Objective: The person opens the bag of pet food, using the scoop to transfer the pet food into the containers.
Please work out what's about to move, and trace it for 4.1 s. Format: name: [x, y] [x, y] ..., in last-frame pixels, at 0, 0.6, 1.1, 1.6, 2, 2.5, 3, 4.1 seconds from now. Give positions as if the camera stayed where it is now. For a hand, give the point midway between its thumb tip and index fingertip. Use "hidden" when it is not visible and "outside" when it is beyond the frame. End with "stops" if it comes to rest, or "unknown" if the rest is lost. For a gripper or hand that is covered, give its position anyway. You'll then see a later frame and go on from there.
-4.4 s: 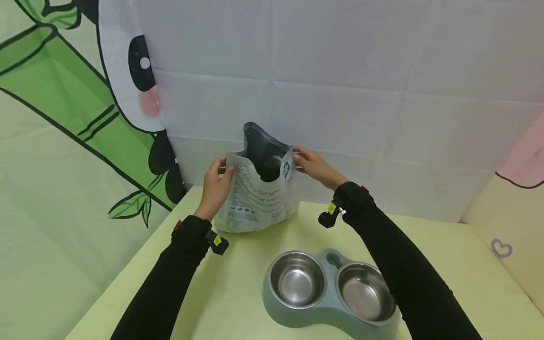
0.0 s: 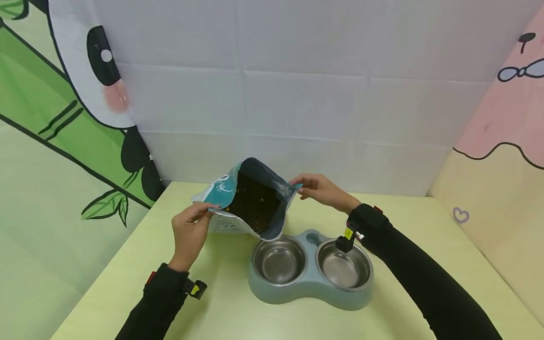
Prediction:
right hand: [287, 189] [293, 191] [312, 196] [326, 201] [337, 211] [353, 219] [371, 231] [390, 260]

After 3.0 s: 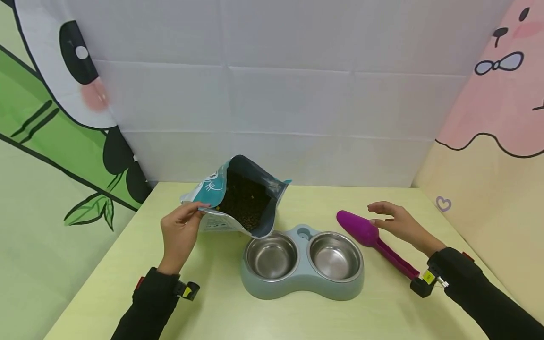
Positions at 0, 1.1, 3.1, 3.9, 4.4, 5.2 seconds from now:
purple plastic scoop: [371, 236] [371, 236] [373, 228] [381, 221] [372, 214] [357, 201]
right hand: [361, 214] [380, 241] [376, 245] [381, 230] [377, 224] [366, 212]

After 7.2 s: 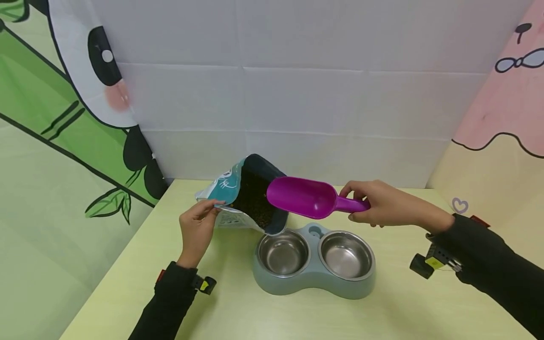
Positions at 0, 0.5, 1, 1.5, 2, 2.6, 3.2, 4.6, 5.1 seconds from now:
purple plastic scoop: [320, 200] [306, 197] [296, 191] [285, 191] [276, 195] [274, 201] [280, 197] [267, 215] [262, 218]
left hand: [214, 203] [212, 203] [211, 203] [211, 203] [210, 203] [217, 200] [225, 195] [215, 206] [210, 209]
right hand: [336, 211] [325, 205] [313, 195] [303, 188] [289, 186] [273, 184] [280, 183] [269, 205] [265, 208]

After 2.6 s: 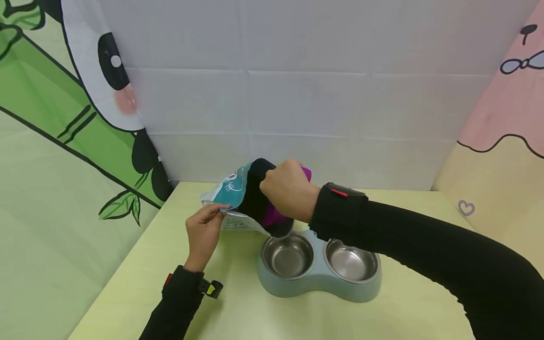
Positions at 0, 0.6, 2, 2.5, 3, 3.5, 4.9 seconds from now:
white and teal pet food bag: [250, 199] [256, 192] [247, 205] [243, 207] [244, 207] [247, 205] [259, 193]
purple plastic scoop: [276, 210] [283, 205] [269, 222] [264, 225] [259, 222] [263, 217] [273, 192]
left hand: [219, 207] [228, 201] [218, 212] [212, 215] [213, 214] [217, 213] [229, 202]
right hand: [275, 192] [283, 191] [272, 212] [267, 216] [260, 216] [268, 213] [274, 194]

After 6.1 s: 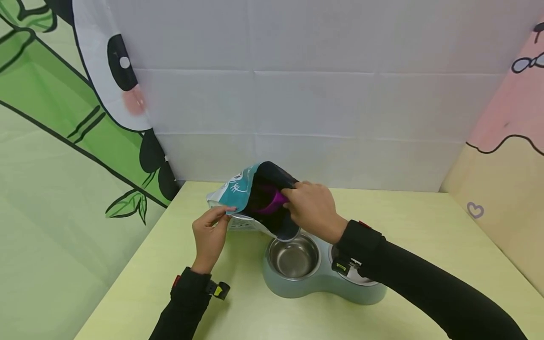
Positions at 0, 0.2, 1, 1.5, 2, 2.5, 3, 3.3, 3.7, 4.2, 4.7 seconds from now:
white and teal pet food bag: [256, 201] [254, 203] [247, 208] [250, 205] [256, 201] stops
purple plastic scoop: [274, 201] [273, 202] [273, 208] [285, 205] [295, 198] [299, 197] [305, 197] [308, 197] [309, 196] [323, 196] [339, 192]
left hand: [224, 209] [222, 211] [214, 216] [218, 213] [225, 208] stops
right hand: [278, 203] [278, 205] [281, 209] [295, 208] [307, 201] [313, 200] [323, 203] [327, 202] [330, 203] [345, 203] [361, 199]

